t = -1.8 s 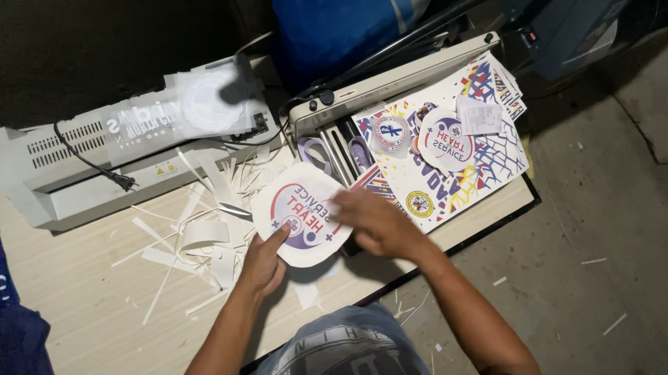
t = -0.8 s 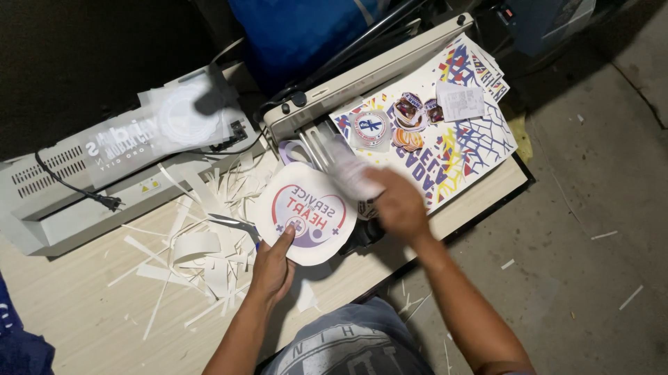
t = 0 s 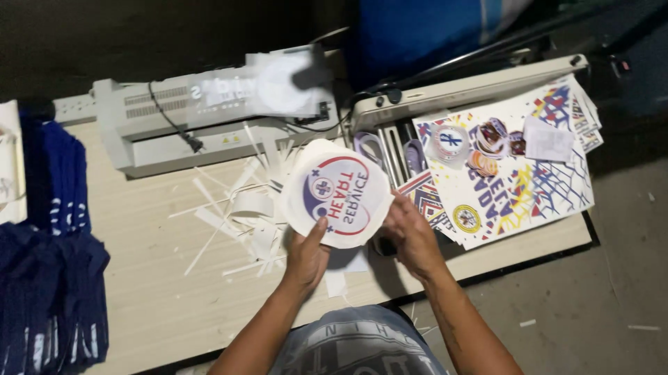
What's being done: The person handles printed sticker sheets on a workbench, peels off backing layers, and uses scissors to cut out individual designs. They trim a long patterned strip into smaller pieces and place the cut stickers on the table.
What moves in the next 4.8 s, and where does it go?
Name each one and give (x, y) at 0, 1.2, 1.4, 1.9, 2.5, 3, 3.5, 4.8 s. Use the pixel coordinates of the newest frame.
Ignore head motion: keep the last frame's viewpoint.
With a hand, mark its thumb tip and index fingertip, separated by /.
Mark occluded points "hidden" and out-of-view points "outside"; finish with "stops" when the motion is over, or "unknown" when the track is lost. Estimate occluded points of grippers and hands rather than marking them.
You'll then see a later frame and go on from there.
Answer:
large round Service Heart stickers: (326, 190) (301, 209) (305, 205) (306, 209) (312, 229) (301, 191) (300, 85) (297, 82)
small round Service Heart stickers: (340, 196) (315, 212) (323, 207) (315, 211) (313, 229) (302, 192) (301, 86) (299, 83)
left hand: (324, 221)/(324, 200) (295, 233)/(293, 218) (278, 225)/(291, 216) (288, 225)/(296, 213) (301, 240)/(300, 227) (280, 227)/(284, 214) (311, 242)/(316, 231) (311, 248)/(314, 241)
right hand: (398, 213)/(393, 189) (345, 204)/(348, 194) (355, 197)/(351, 189) (351, 199)/(347, 188) (334, 228)/(336, 217) (334, 188)/(333, 180) (325, 103)/(342, 84) (479, 178)/(477, 172)

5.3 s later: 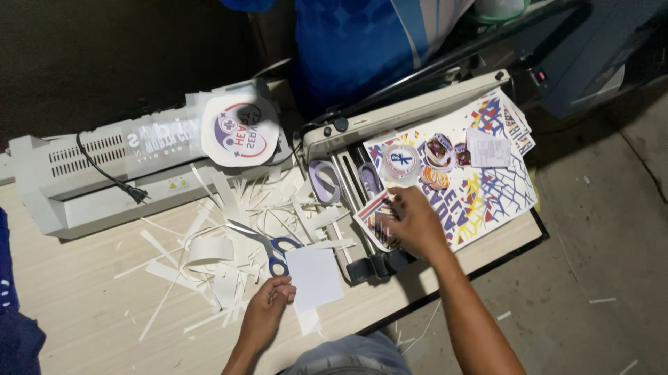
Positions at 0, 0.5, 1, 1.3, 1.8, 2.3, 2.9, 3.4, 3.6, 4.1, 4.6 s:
large colorful printed sheets: (453, 170) (457, 175) (454, 176) (458, 175) (462, 172) (459, 169) (454, 170) (455, 168) (457, 169) (457, 174) (460, 182)
stack of zigzag patterned strips: (376, 219) (393, 225) (409, 231) (409, 231) (409, 231) (405, 231) (409, 228) (400, 217) (397, 218) (403, 217) (401, 229)
left hand: (285, 288)/(289, 280) (284, 292)/(288, 283) (284, 290)/(287, 282) (323, 271)/(325, 260) (386, 231)/(400, 219) (408, 217)/(413, 213) (408, 204)/(383, 187) (401, 217)/(406, 212) (399, 224)/(406, 220) (405, 231)/(411, 222) (404, 242)/(410, 231)
right hand: (382, 210)/(392, 190) (380, 232)/(383, 201) (428, 199)/(432, 182) (427, 198)/(432, 182) (432, 199)/(439, 180) (430, 206)/(434, 190) (453, 217)/(449, 207) (454, 218)/(444, 214) (439, 231)/(437, 217) (448, 216)/(441, 211) (434, 221)/(434, 223)

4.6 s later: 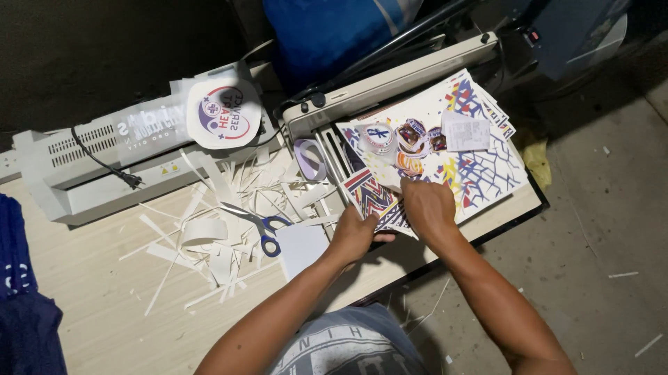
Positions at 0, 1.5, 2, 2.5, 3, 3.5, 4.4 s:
large colorful printed sheets: (436, 151) (432, 160) (419, 164) stops
stack of zigzag patterned strips: (378, 202) (196, 291) (186, 229) (212, 232) (207, 236) (215, 241) (215, 241)
single zigzag patterned strip: hidden (179, 280) (166, 222) (198, 228) (194, 229) (151, 240) (128, 267)
blue-handled scissors: (258, 220) (258, 220) (258, 220) (282, 243) (281, 243) (287, 233) (286, 190)
left hand: (376, 214)/(384, 203) outside/(109, 369) (85, 330)/(91, 305) (127, 281)/(136, 270) (97, 278)/(99, 279) (39, 295)/(38, 287) outside
right hand: (409, 192)/(410, 194) (391, 198)/(403, 177) (332, 232)/(341, 217) (294, 232)/(294, 228) (292, 251)/(302, 238) (321, 239)/(311, 227) (277, 216)/(279, 201)

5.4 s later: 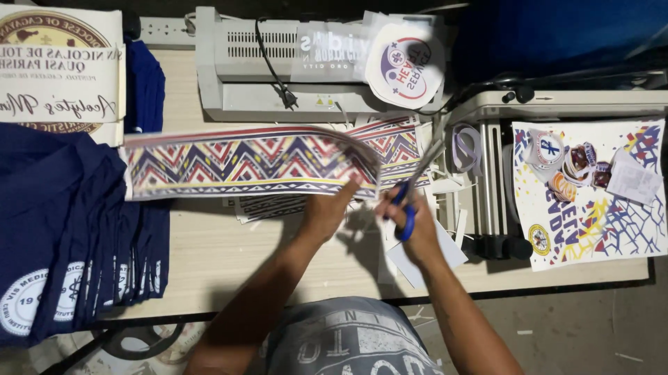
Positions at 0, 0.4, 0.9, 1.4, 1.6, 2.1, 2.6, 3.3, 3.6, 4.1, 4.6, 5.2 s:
single zigzag patterned strip: (250, 162) (315, 167) (334, 187) (325, 158) (316, 150) (315, 151) (319, 151) (317, 151) (317, 152) (324, 163) (324, 163) (328, 173)
blue-handled scissors: (412, 184) (422, 167) (430, 153) (384, 211) (365, 224) (365, 217) (366, 214) (366, 215) (366, 215) (374, 208) (373, 206) (378, 204)
left hand: (357, 181)/(352, 167) (338, 194)/(357, 182) (373, 224)/(365, 191) (358, 179)/(353, 169) (350, 168)/(346, 159) (350, 170)/(348, 161) (353, 171)/(350, 162) (353, 171)/(350, 162) (354, 174)/(351, 165) (360, 189)/(355, 180) (360, 189)/(355, 180) (365, 198)/(363, 189)
right hand: (385, 205)/(389, 196) (389, 190)/(393, 178) (398, 182)/(405, 176) (367, 240)/(371, 232) (352, 262)/(355, 250) (349, 254)/(354, 245) (349, 252)/(355, 243) (352, 246)/(355, 248) (351, 248)/(356, 249) (354, 241)/(359, 239) (354, 236)/(359, 241) (358, 232)/(362, 236)

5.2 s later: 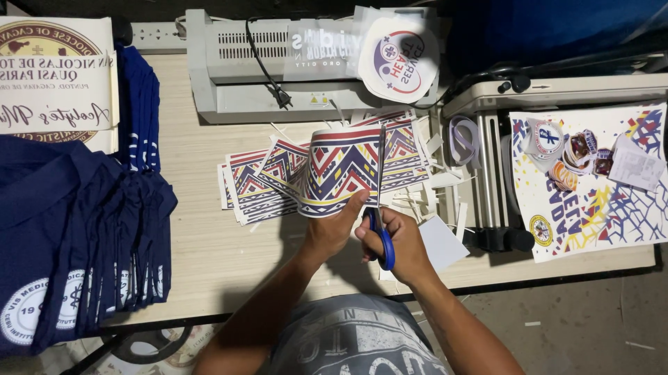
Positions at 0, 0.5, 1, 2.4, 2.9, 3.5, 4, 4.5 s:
single zigzag patterned strip: (327, 171) (327, 170) (349, 204) (333, 150) (320, 172) (317, 148) (309, 141) (310, 142)
blue-handled scissors: (378, 201) (379, 200) (416, 190) (496, 150) (417, 165) (393, 194) (372, 203) (371, 204)
left hand: (365, 195)/(362, 186) (366, 196)/(362, 187) (375, 249)/(380, 225) (207, 148)/(198, 125) (368, 200)/(366, 179) (357, 164)/(354, 157) (351, 160)/(349, 150) (352, 161)/(349, 150)
right hand: (358, 230)/(362, 234) (360, 228)/(365, 235) (422, 197)/(393, 207) (456, 162)/(464, 154) (386, 184)/(390, 182) (377, 220)/(378, 220) (355, 236)/(360, 233) (354, 234)/(359, 237)

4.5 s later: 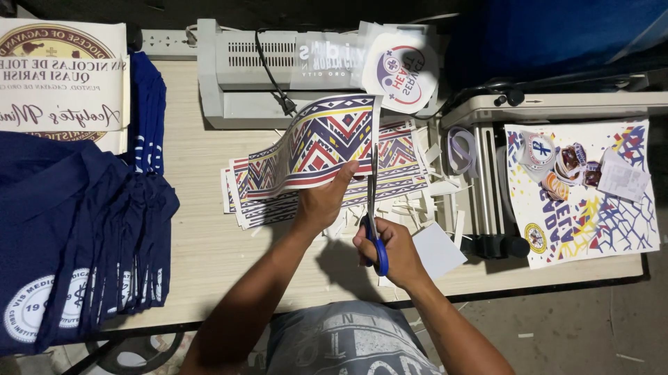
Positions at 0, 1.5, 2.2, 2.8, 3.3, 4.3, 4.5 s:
single zigzag patterned strip: (314, 148) (322, 161) (324, 168) (323, 170) (344, 199) (309, 152) (313, 157)
blue-handled scissors: (372, 210) (378, 201) (381, 198) (390, 197) (413, 181) (359, 226) (361, 224)
left hand: (355, 167)/(351, 157) (361, 187)/(359, 175) (362, 195)/(362, 183) (360, 197)/(359, 185) (332, 207)/(343, 182) (343, 177)/(343, 169) (346, 182)/(345, 172)
right hand: (355, 240)/(359, 243) (359, 231)/(363, 236) (361, 225)/(365, 230) (373, 222)/(374, 223) (387, 212)/(388, 210) (344, 265)/(348, 258) (345, 261)/(349, 255)

